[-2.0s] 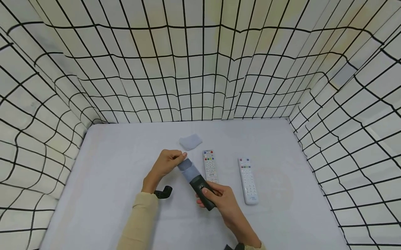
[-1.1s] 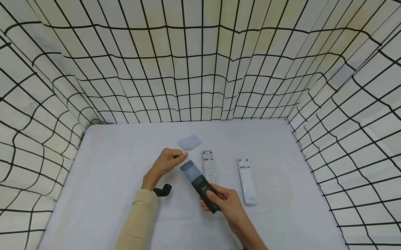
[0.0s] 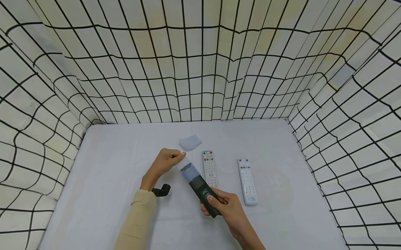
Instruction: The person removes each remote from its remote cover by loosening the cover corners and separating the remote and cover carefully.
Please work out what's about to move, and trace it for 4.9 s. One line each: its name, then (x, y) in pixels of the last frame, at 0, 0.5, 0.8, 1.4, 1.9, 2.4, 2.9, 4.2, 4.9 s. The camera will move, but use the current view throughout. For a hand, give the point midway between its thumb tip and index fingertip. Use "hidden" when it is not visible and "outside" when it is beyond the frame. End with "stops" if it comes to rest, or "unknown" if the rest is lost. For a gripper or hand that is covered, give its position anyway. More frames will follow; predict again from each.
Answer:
black remote control: (201, 190) (200, 185) (199, 180) (192, 185) (190, 185) (189, 187) (188, 188) stops
translucent remote cover: (189, 169) (188, 164) (188, 160) (184, 163) (181, 164) (178, 164) (176, 163) (171, 162) (172, 161)
left hand: (172, 159) (170, 154) (173, 162) (172, 161) (168, 158) (165, 158) (163, 158) (159, 157) (159, 157)
right hand: (198, 191) (197, 187) (196, 183) (189, 188) (186, 189) (185, 191) stops

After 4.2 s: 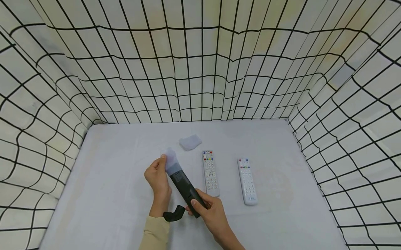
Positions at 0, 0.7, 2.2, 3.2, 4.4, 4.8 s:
black remote control: (187, 190) (187, 190) (188, 192) (199, 186) (199, 186) (198, 183)
translucent remote cover: (172, 161) (172, 161) (168, 160) (159, 149) (162, 144) (162, 144)
left hand: (159, 157) (160, 157) (156, 157) (147, 145) (148, 140) (144, 145)
right hand: (183, 193) (185, 192) (184, 194) (196, 189) stops

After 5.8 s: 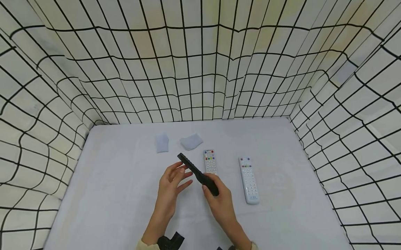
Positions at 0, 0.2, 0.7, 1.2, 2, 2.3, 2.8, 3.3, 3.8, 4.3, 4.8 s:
black remote control: (198, 174) (197, 175) (193, 176) (185, 178) (176, 178) (173, 178) (171, 180) stops
left hand: (176, 164) (178, 164) (177, 166) (171, 167) (163, 166) (160, 168) (157, 172) (157, 173) (159, 173) (167, 171) (193, 172)
right hand: (195, 180) (193, 181) (190, 184) (185, 184) (174, 181) (171, 179) (169, 181) (168, 182) (170, 183) (178, 183) (197, 182)

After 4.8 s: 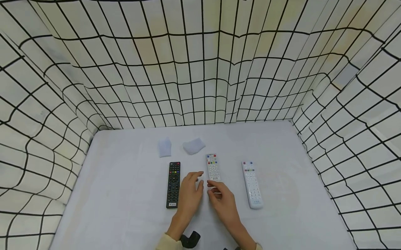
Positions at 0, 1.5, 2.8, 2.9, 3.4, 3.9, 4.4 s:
white remote in translucent cover: (252, 185) (252, 185) (249, 180) (249, 179) (240, 195) (225, 194) (214, 196)
left hand: (196, 176) (242, 196) (239, 178) (239, 177) (231, 175) (220, 175) (210, 176)
right hand: (200, 186) (250, 197) (245, 179) (245, 178) (238, 174) (226, 170) (213, 171)

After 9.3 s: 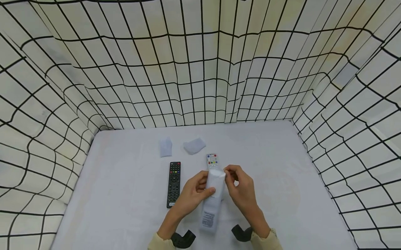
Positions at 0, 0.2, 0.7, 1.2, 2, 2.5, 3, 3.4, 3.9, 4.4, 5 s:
white remote in translucent cover: (212, 200) (211, 202) (214, 195) (215, 189) (215, 193) (213, 197) (212, 198) (210, 198) (211, 197) (207, 191) (196, 186)
left hand: (208, 180) (208, 182) (208, 178) (208, 174) (205, 172) (201, 175) (197, 170) (196, 174) (199, 173) (195, 172) (183, 169)
right hand: (217, 171) (214, 176) (215, 175) (213, 174) (209, 178) (207, 181) (207, 184) (206, 186) (207, 184) (201, 182) (196, 177)

